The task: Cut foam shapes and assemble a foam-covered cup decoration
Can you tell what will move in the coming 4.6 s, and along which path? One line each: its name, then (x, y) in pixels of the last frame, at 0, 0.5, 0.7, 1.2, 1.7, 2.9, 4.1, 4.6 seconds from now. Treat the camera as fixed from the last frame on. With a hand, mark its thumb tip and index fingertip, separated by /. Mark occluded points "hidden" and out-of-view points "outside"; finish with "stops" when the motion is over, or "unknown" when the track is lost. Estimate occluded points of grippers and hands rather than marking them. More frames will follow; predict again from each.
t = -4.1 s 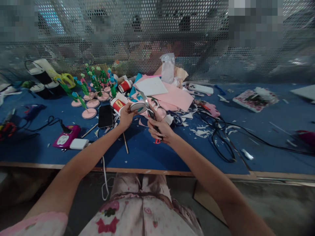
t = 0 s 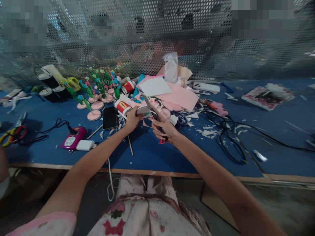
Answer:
scissors with red and black handles: (155, 115) (153, 115) (153, 115) (153, 115) (156, 114) (155, 115) (158, 112) (163, 112)
left hand: (142, 114)/(141, 112) (139, 111)/(140, 109) (140, 111)/(140, 110) (142, 113)/(141, 113) (142, 113)/(141, 109) (140, 112)/(140, 112) (143, 112)/(140, 109) (145, 110)/(140, 103)
right hand: (151, 121)/(152, 107) (151, 122)/(151, 108) (151, 122)/(151, 108) (151, 122)/(151, 108) (152, 120)/(154, 105) (151, 121)/(152, 107) (154, 117)/(155, 105) (158, 113)/(160, 116)

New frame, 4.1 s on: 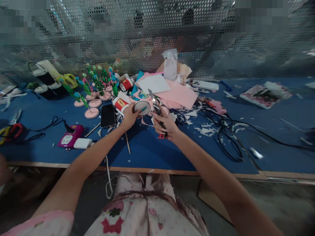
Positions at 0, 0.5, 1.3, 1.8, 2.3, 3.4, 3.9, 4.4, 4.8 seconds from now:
round white paper cup base: (142, 108) (143, 107) (147, 109) (149, 112) (150, 114) (150, 114) (146, 110) (139, 105) (144, 106)
scissors with red and black handles: (157, 110) (162, 110) (162, 109) (165, 106) (166, 105) stops
left hand: (141, 110)/(139, 107) (144, 108)/(138, 100) (148, 112)/(145, 101) (150, 113)/(149, 106) (151, 114)/(149, 108) (151, 115)/(148, 110) (148, 114)/(148, 111) (141, 112)/(142, 108) (142, 105)/(138, 103)
right hand: (153, 115)/(154, 103) (156, 110)/(158, 114) (153, 111)/(158, 119) (156, 110)/(158, 112) (158, 111)/(158, 112) (157, 111)/(160, 118) (160, 110)/(162, 117) (159, 107)/(162, 117) (158, 111)/(155, 106)

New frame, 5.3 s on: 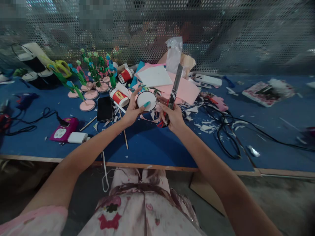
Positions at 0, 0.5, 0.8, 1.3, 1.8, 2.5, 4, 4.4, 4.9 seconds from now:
round white paper cup base: (146, 101) (146, 101) (148, 98) (151, 105) (143, 101) (138, 97) (140, 99) stops
scissors with red and black handles: (172, 99) (170, 100) (172, 99) (173, 96) (168, 100) (156, 102) (159, 101) (157, 102) (157, 103)
left hand: (149, 106)/(141, 88) (153, 114)/(141, 88) (152, 114)/(142, 92) (150, 114)/(146, 99) (146, 105)/(140, 96) (141, 101)/(134, 91) (143, 102)/(137, 97) (142, 102)/(138, 97) (144, 104)/(139, 100)
right hand: (159, 104)/(157, 98) (159, 104)/(156, 99) (160, 103)/(159, 100) (159, 103)/(159, 101) (160, 102)/(166, 89) (156, 109)/(152, 96) (158, 108)/(155, 93) (156, 109)/(153, 94) (156, 109)/(153, 95)

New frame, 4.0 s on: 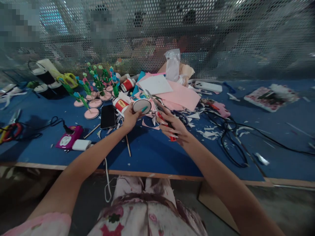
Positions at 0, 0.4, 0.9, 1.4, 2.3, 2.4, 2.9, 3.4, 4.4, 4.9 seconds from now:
left hand: (145, 110)/(139, 104) (144, 110)/(139, 104) (146, 112)/(141, 107) (148, 114)/(142, 110) stops
right hand: (160, 115)/(156, 101) (157, 116)/(154, 102) (157, 116)/(153, 103) (158, 117)/(153, 104) (156, 117)/(151, 105) stops

